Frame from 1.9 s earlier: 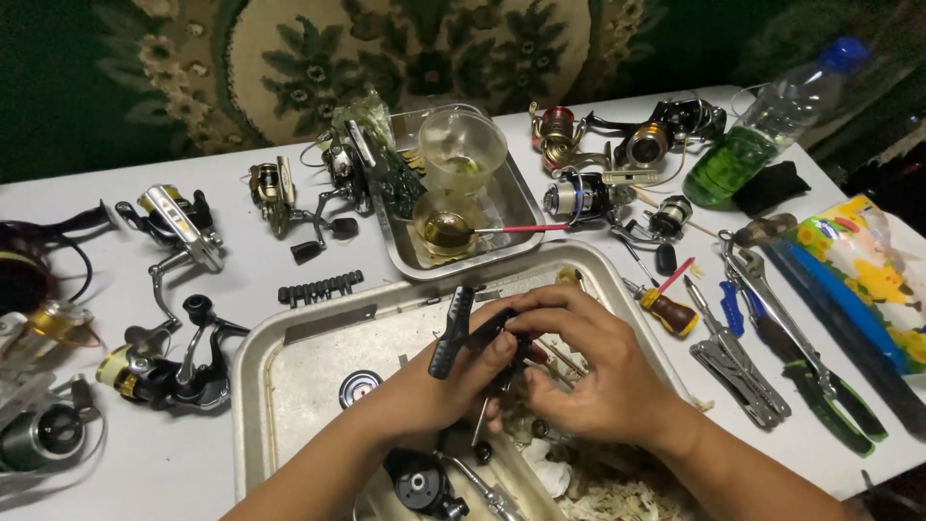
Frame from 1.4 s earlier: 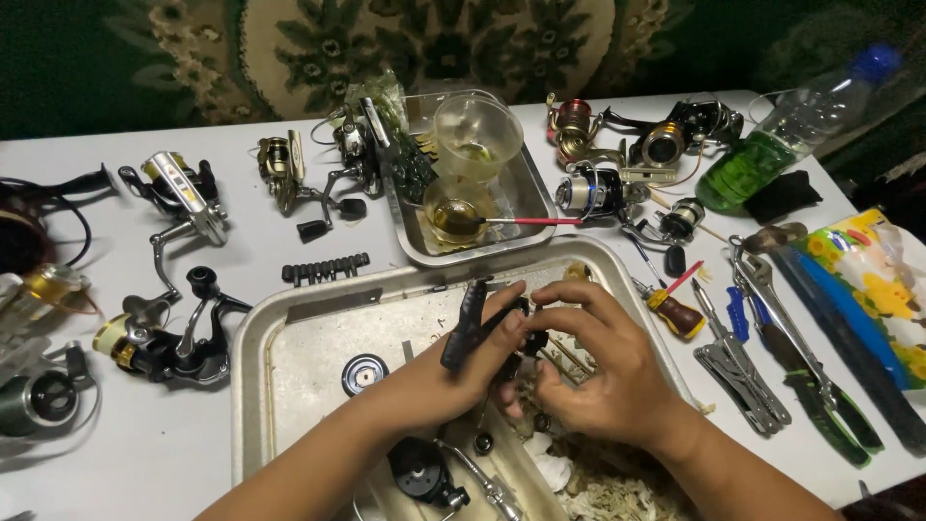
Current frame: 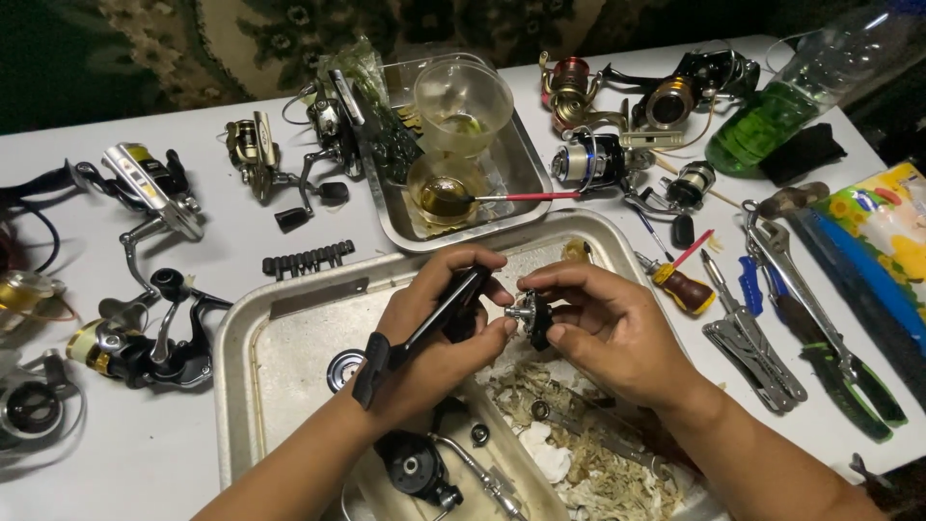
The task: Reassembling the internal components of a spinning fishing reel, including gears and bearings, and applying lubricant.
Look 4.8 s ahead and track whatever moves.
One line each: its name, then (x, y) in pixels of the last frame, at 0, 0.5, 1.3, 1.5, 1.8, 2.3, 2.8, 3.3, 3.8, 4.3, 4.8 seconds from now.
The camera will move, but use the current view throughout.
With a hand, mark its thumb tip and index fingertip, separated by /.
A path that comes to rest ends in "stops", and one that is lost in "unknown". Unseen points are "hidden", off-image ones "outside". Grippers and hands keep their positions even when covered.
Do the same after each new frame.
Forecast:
black spinning reel body: (457, 308) (458, 310) (454, 295) (468, 306) (470, 311) (468, 299) (499, 335) (490, 355) (484, 354) (488, 361) (490, 363)
black side cover with drive gear: (534, 318) (539, 318) (562, 390) (581, 391) stops
small metal bearing: (512, 313) (509, 313) hidden hidden hidden (600, 289) hidden hidden hidden hidden hidden
left hand: (510, 322)/(501, 262) (507, 326)/(502, 270) (512, 325)/(499, 263) (522, 342)/(518, 282) (526, 347)/(517, 288) (488, 301)/(502, 263) (492, 303)/(541, 308) (504, 308)/(535, 362) (500, 303)/(517, 363) (502, 309)/(508, 380) (500, 308)/(528, 382)
right hand: (549, 329)/(527, 286) (554, 328)/(533, 286) (569, 424)/(576, 396) (578, 379)/(585, 347) (524, 355)/(520, 326) (611, 299)/(590, 287) (567, 332)/(564, 310) (512, 349)/(515, 337) (506, 339)/(516, 336) (506, 354)/(515, 347) (522, 371)/(515, 355)

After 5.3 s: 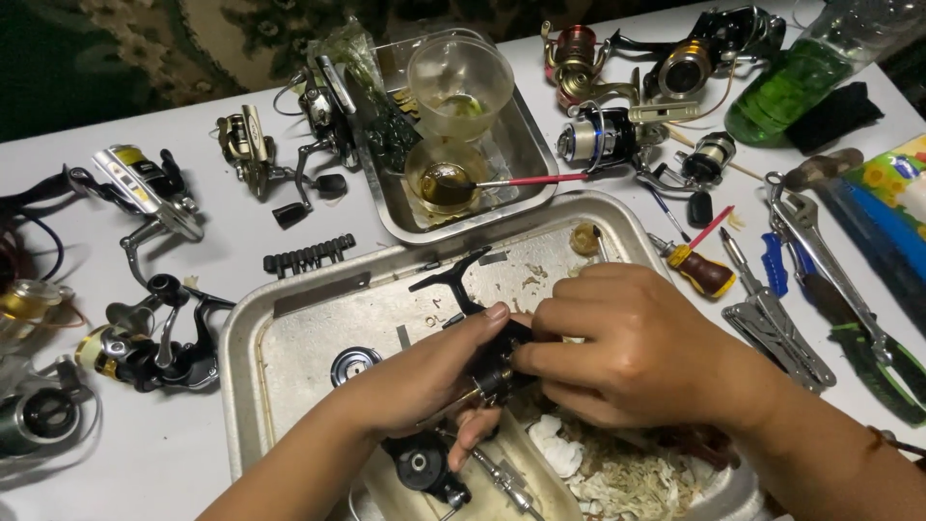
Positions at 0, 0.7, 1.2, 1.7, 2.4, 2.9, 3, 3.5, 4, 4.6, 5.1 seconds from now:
black spinning reel body: (495, 362) (494, 369) (500, 347) (470, 309) (493, 337) (500, 347) (499, 347) (494, 353) stops
thin wooden skewer: (558, 342) (558, 342) (558, 342) (553, 330) (634, 332) (675, 280) (640, 310) (598, 363) (620, 374) (595, 392) (595, 384)
left hand: (504, 311)/(489, 427) (516, 325)/(478, 423) (498, 308)/(555, 316) (460, 266)/(517, 273) (477, 292)/(543, 303) (486, 298)/(558, 317) (491, 301)/(562, 341) (491, 303)/(558, 338) (493, 307)/(565, 323) (493, 305)/(560, 319) (493, 309)/(560, 342)
right hand: (523, 369)/(529, 359) (518, 371)/(521, 360) (608, 301)/(587, 299) (563, 337)/(582, 349) (628, 275)/(605, 272) (619, 307)/(605, 299) (585, 344)/(581, 320) (535, 373)/(535, 360) (554, 377)/(553, 369) (536, 378)/(530, 368) (543, 386)/(542, 374)

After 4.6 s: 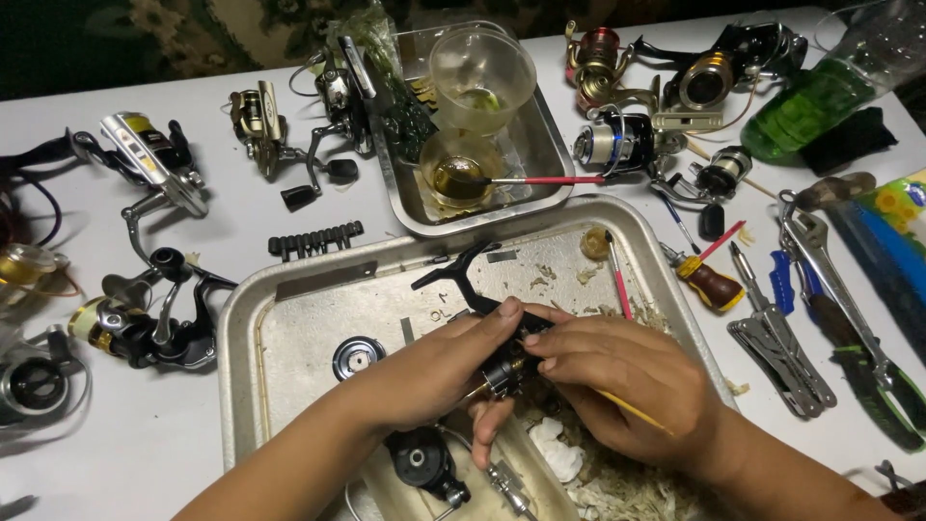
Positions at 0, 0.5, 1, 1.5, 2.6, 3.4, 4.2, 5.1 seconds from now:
black spinning reel body: (511, 356) (515, 358) (515, 355) (515, 356) (488, 303) (500, 320) (499, 330) (476, 290)
black side cover with drive gear: hidden hidden hidden hidden (598, 393) (635, 369) (621, 373) (608, 283)
thin wooden skewer: (611, 398) (611, 390) (616, 387) (628, 377) (592, 444) stops
left hand: (514, 303)/(574, 322) (515, 307)/(574, 345) (512, 301)/(572, 331) (514, 306)/(580, 338) (469, 258)/(515, 289) (496, 278)/(523, 346) (501, 285)/(535, 321) (457, 254)/(498, 263)
right hand: (552, 380)/(547, 369) (559, 389)/(559, 377) (557, 384)/(559, 374) (562, 379)/(566, 366) (611, 397)/(601, 376) (638, 353)/(631, 346) (584, 429)/(560, 344) (574, 289)/(579, 239)

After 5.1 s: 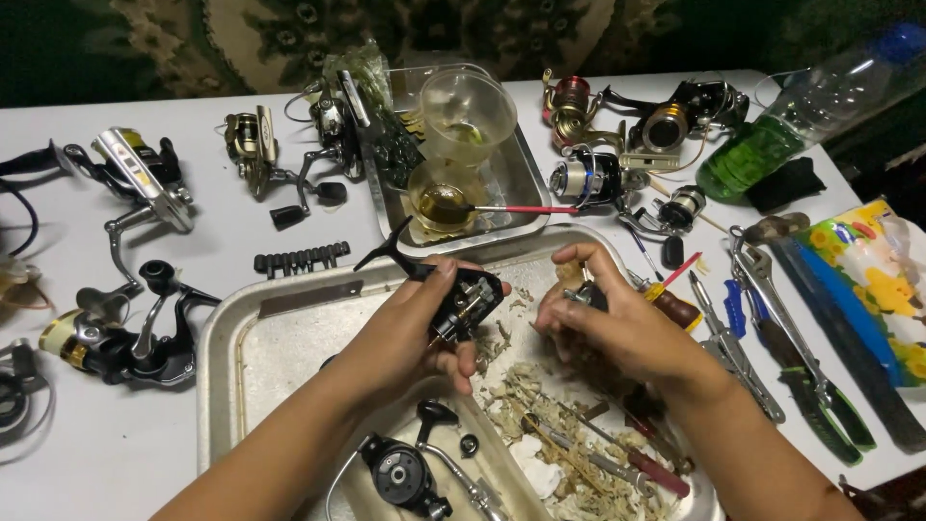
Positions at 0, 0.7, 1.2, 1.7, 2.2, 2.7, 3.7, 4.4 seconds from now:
black spinning reel body: (464, 304) (473, 317) (494, 348) (497, 357) (500, 360) (502, 356) (512, 342) (509, 345)
black side cover with drive gear: (584, 300) (575, 286) (541, 339) (526, 354) (528, 359) (530, 359) (532, 349) (534, 347)
left hand: (449, 269)/(484, 280) (460, 285)/(494, 309) (491, 313)/(522, 357) (499, 325)/(510, 353) (512, 337)/(501, 362) (524, 359)/(519, 363) (513, 359)/(543, 344) (515, 365)/(527, 296)
right hand: (554, 306)/(557, 261) (590, 328)/(560, 264) (536, 373)/(521, 302) (529, 390)/(514, 322) (524, 397)/(510, 326) (525, 392)/(507, 328) (533, 365)/(529, 324) (536, 360)/(537, 324)

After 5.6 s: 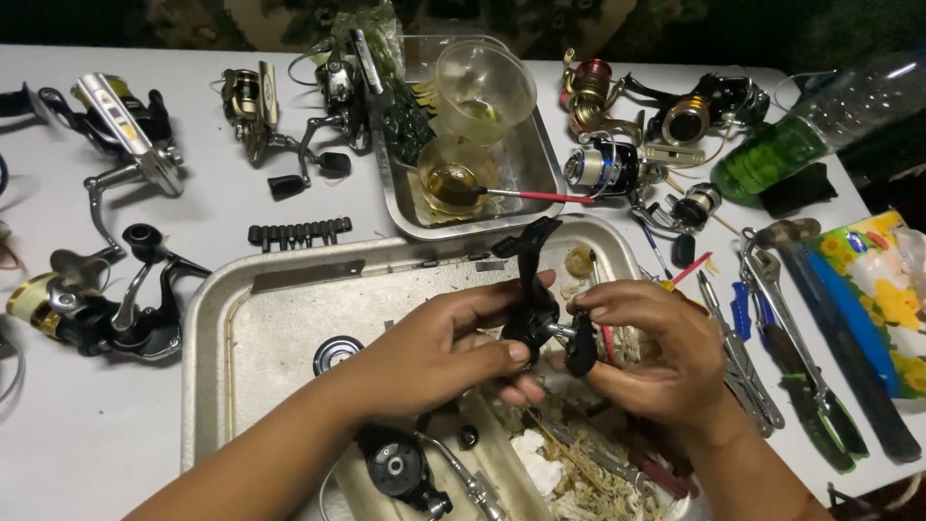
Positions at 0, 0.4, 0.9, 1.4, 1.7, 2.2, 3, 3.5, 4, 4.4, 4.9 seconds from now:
black spinning reel body: (530, 324) (534, 338) (535, 338) (532, 340) (533, 341) (539, 344) (535, 338) (540, 335) (540, 317) (538, 328) (555, 352)
black side cover with drive gear: (579, 344) (554, 344) (553, 343) (551, 345) (551, 347) (556, 349) (550, 345) (555, 343) (555, 325) (550, 337) (561, 365)
left hand: (525, 354)/(537, 297) (532, 357)/(557, 321) (534, 353)/(569, 316) (526, 348)/(562, 320) (529, 349)/(563, 297) (533, 354)/(565, 304) (529, 348)/(564, 316) (534, 345)/(566, 320) (562, 366)/(542, 299) (551, 369)/(555, 305) (557, 397)/(575, 319)
right hand: (582, 362)/(601, 316) (553, 371)/(568, 330) (554, 366)/(563, 328) (545, 373)/(554, 331) (546, 375)/(560, 342) (551, 379)/(563, 337) (548, 372)/(558, 334) (553, 368)/(562, 333) (552, 356)/(574, 319) (567, 353)/(562, 315) (580, 372)/(588, 326)

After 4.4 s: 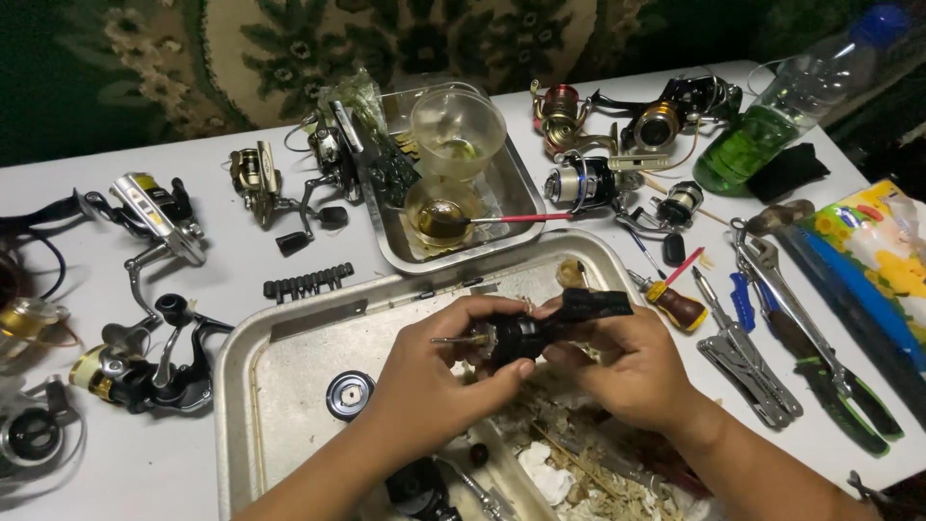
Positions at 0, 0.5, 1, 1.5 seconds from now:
black spinning reel body: (518, 339) (528, 358) (538, 390) (518, 336)
black side cover with drive gear: (530, 346) (535, 369) (534, 355) (533, 342)
left hand: (528, 374)/(528, 316) (535, 400)/(539, 326) (539, 418)/(547, 365) (526, 368)/(522, 290)
right hand: (551, 360)/(543, 324) (557, 375)/(555, 331) (568, 398)/(559, 361) (542, 376)/(552, 306)

